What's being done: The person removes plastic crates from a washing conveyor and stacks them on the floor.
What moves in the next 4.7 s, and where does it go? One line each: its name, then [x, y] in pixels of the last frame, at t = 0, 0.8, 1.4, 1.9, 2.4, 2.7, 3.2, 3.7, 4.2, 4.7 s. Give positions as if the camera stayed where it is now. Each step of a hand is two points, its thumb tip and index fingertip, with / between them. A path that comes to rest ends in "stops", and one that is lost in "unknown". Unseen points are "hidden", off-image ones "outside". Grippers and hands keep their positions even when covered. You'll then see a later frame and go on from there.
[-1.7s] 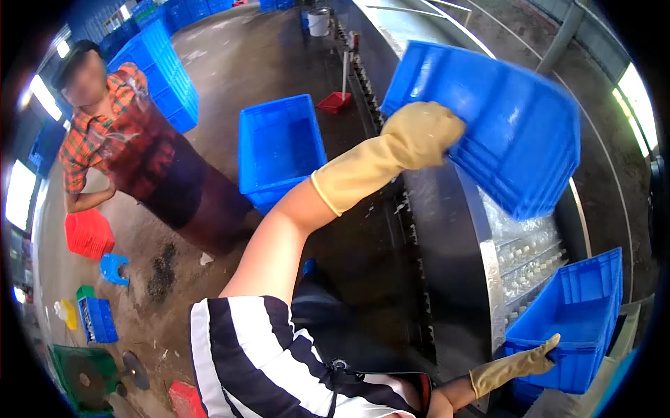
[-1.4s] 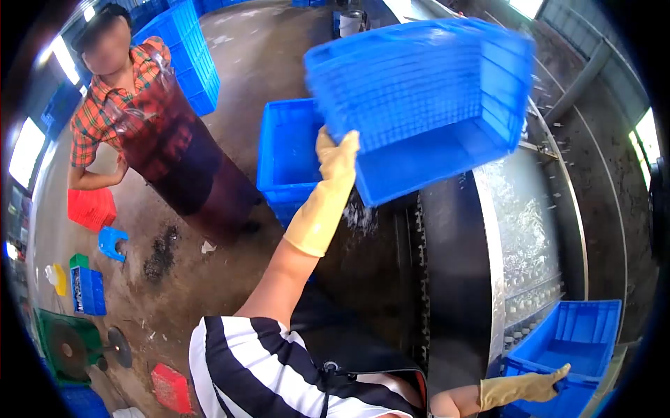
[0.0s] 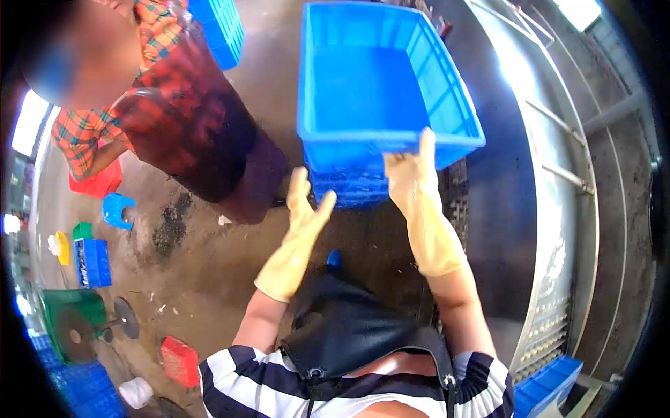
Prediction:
blue plastic crate: [546, 389] [546, 389] [546, 389] hidden hidden hidden [574, 344] [600, 303] [596, 154] [428, 52]
left hand: [332, 196]/[303, 170] [409, 320]/[420, 309] [416, 342]/[410, 340] [385, 293]/[367, 297] [385, 292]/[374, 293] [404, 294]/[397, 293] [405, 296]/[395, 296] [389, 282]/[374, 284] [489, 268]/[500, 212] [356, 133]/[325, 108]
right hand: [434, 137]/[412, 133] [496, 333]/[490, 336] [441, 363]/[437, 360] [550, 305]/[550, 293] [561, 280]/[564, 269] [559, 289]/[564, 278] [552, 314]/[560, 305] [604, 306]/[614, 313] [631, 261]/[627, 244] [494, 89]/[471, 79]

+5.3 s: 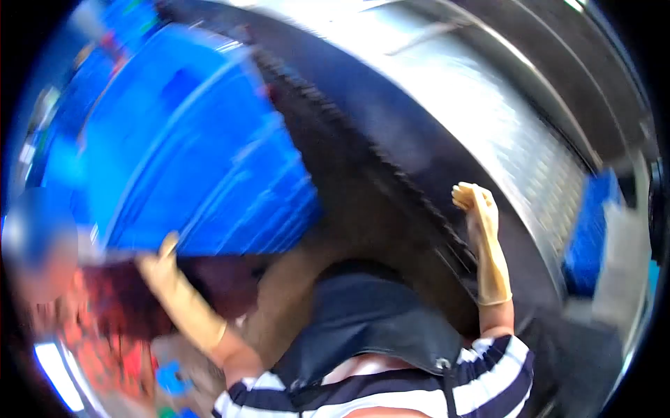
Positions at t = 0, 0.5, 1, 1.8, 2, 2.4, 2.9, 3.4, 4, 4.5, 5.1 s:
blue plastic crate: [162, 141] [145, 105] stops
blue plastic crate: [591, 232] [591, 220] [593, 210] [469, 0] outside [165, 49] [102, 70] stops
left hand: [170, 232]/[151, 222] [157, 213]/[144, 210] [183, 246]/[163, 231] [166, 224]/[149, 213] [168, 220]/[150, 211] [163, 234]/[144, 221] [229, 236]/[205, 229] [238, 186]/[241, 181] [227, 128]/[221, 130] [293, 169]/[284, 164] [341, 263]/[332, 259]
right hand: [468, 185]/[457, 184] [578, 267]/[579, 272] [561, 242]/[568, 243] [596, 57]/[573, 45] outside [109, 85]/[115, 57] [129, 86]/[116, 95] [492, 136]/[491, 133] [519, 204]/[518, 205] [572, 263]/[578, 268] [576, 270]/[577, 274]

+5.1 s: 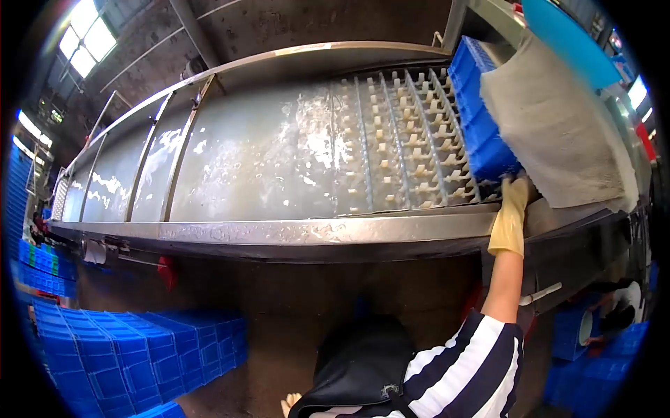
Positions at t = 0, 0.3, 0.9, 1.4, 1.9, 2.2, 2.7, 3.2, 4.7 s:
blue plastic crate: [484, 110] [484, 117] [420, 93] [184, 166] [149, 219] stops
blue plastic crate: hidden hidden hidden hidden hidden [525, 204] [525, 204] [529, 165] [499, 180]
left hand: [283, 384]/[280, 381] [282, 369]/[278, 361] [292, 404]/[290, 403] [268, 395]/[275, 391] [257, 380]/[261, 380] [254, 345]/[254, 343] [286, 353]/[289, 359] [313, 378]/[316, 386] [311, 386]/[311, 386]
right hand: [505, 173]/[512, 172] [473, 178]/[482, 170] [364, 134]/[397, 128] [240, 122]/[235, 127] [247, 245]/[254, 248] [437, 216]/[441, 222] [508, 175]/[526, 180] [509, 171]/[514, 172] [440, 162]/[468, 151]

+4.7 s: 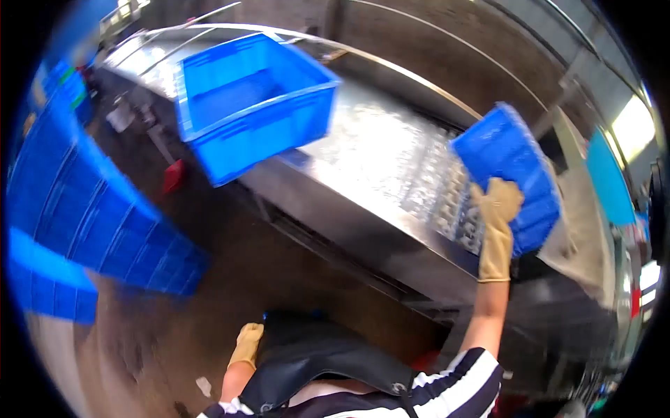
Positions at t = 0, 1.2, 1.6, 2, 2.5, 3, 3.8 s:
blue plastic crate: [254, 104] [226, 110] [173, 232] [186, 312] [177, 342] [173, 352] [178, 332]
blue plastic crate: [510, 178] [320, 39] [287, 66] [255, 114] [252, 110] [254, 111] [261, 107]
left hand: [262, 327]/[259, 329] [219, 174]/[212, 164] [160, 287]/[146, 285] [186, 357]/[183, 349] [176, 370]/[172, 366] [169, 368]/[164, 367] [217, 361]/[199, 367]
right hand: [476, 186]/[494, 190] [459, 58]/[433, 55] [373, 72]/[357, 70] [303, 101]/[279, 101] [306, 102]/[282, 100] [314, 104]/[290, 103] [349, 129]/[342, 130]

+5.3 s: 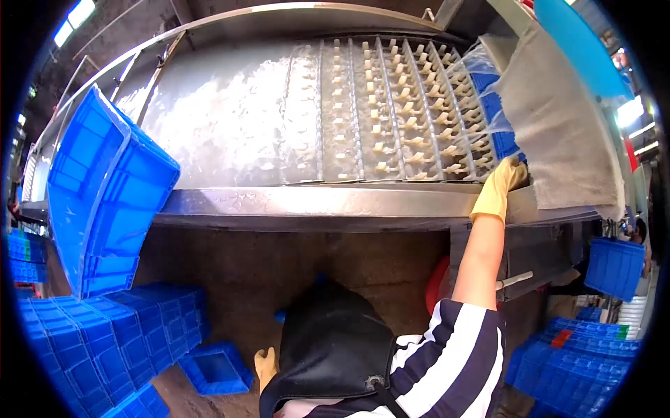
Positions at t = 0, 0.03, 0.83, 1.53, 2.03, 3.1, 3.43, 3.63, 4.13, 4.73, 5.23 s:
blue plastic crate: [107, 193] [107, 193] [107, 193] [107, 193] [99, 203] [129, 231] [133, 241] [132, 244] [138, 229] [133, 235] [132, 228]
light blue plastic crate: [492, 110] [492, 110] [492, 107] [480, 2] [86, 88] [50, 165] [55, 166] [57, 162] [71, 149] [48, 165] [63, 135]
left hand: [271, 349]/[262, 351] [270, 347]/[261, 349] [278, 345]/[269, 343] [121, 314]/[88, 304] [114, 302]/[94, 290] [105, 301]/[91, 290] [102, 301]/[85, 287] [99, 303]/[82, 287] [108, 285]/[89, 278] [56, 315]/[39, 301] [84, 302]/[74, 289]
right hand: [517, 151]/[517, 161] [517, 150]/[517, 162] [497, 154]/[508, 163] [460, 2]/[475, 6] unknown

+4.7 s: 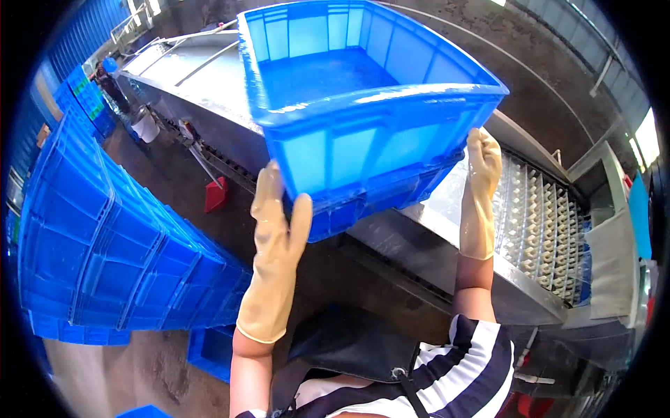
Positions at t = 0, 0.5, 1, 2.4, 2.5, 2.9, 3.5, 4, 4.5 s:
blue plastic crate: [372, 201] [384, 197] [254, 29] hidden hidden hidden hidden hidden hidden
blue plastic crate: [584, 256] [584, 256] [584, 256] [584, 256] [584, 256] [584, 256] [589, 241] [591, 239] [567, 149]
left hand: [306, 198]/[284, 167] [322, 214]/[289, 194] [98, 93]/[96, 100] unknown
right hand: [473, 130]/[464, 136] [476, 155]/[470, 137] outside [359, 168]/[355, 168] [458, 202]/[452, 202] [578, 291]/[582, 294] [582, 296]/[585, 296] [568, 255]/[575, 259] [595, 163]/[596, 163]

